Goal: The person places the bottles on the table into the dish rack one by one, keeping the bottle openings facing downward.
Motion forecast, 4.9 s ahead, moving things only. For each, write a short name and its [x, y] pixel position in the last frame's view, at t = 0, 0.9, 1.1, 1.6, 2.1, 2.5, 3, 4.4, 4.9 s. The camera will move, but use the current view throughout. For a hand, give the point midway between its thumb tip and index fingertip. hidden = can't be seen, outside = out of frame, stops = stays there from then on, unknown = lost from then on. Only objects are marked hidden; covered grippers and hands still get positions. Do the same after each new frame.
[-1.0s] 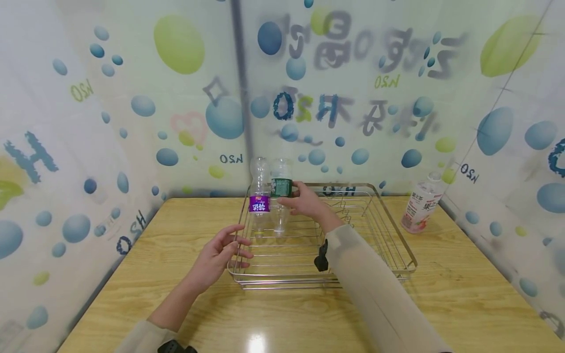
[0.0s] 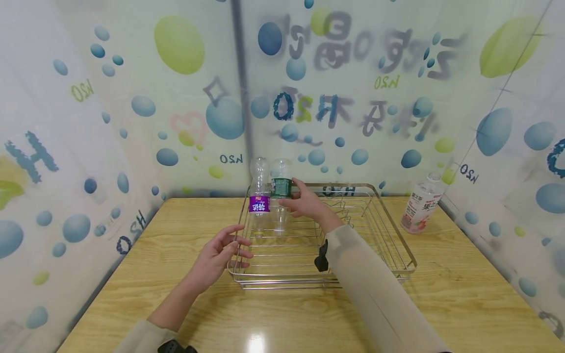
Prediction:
right hand: [281, 189] [281, 190] [281, 191] [284, 186] [295, 163] [317, 168] [353, 187] [439, 206] [425, 203]

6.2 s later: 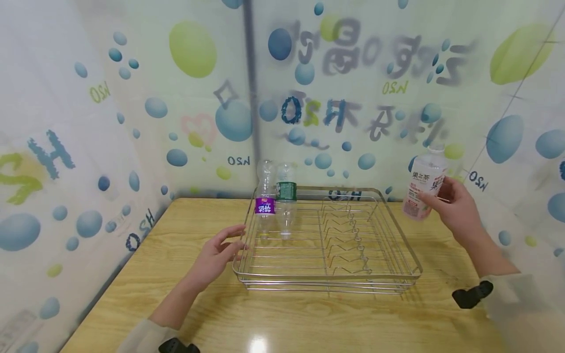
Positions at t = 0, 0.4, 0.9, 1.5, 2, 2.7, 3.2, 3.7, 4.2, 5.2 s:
plastic bottle with pink and white label: [426, 182] [404, 182] [358, 208] [330, 232] [324, 222] [324, 227] [325, 220] [313, 210] [312, 208] [318, 208]
left hand: [239, 234] [231, 224] [269, 216] [308, 221] [289, 221] [302, 230] [306, 228] [302, 220] [302, 215] [257, 224]
right hand: [422, 186] [401, 183] [358, 205] [333, 231] [344, 222] [344, 221] [335, 201] [329, 191] [314, 206] [319, 206]

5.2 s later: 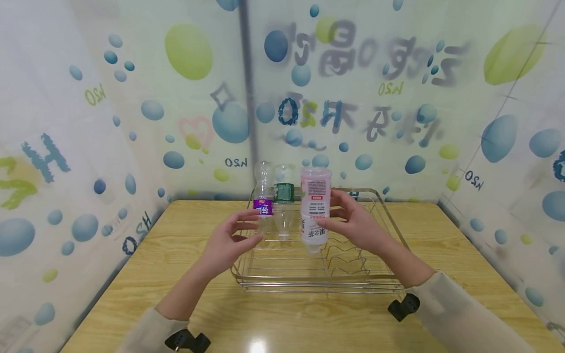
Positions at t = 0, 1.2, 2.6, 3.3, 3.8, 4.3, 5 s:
plastic bottle with pink and white label: [315, 209] [310, 193] [298, 166] [305, 179] [305, 191] stops
left hand: [255, 225] [240, 240] stops
right hand: [316, 206] [308, 192] [298, 162] [305, 175] [304, 187] stops

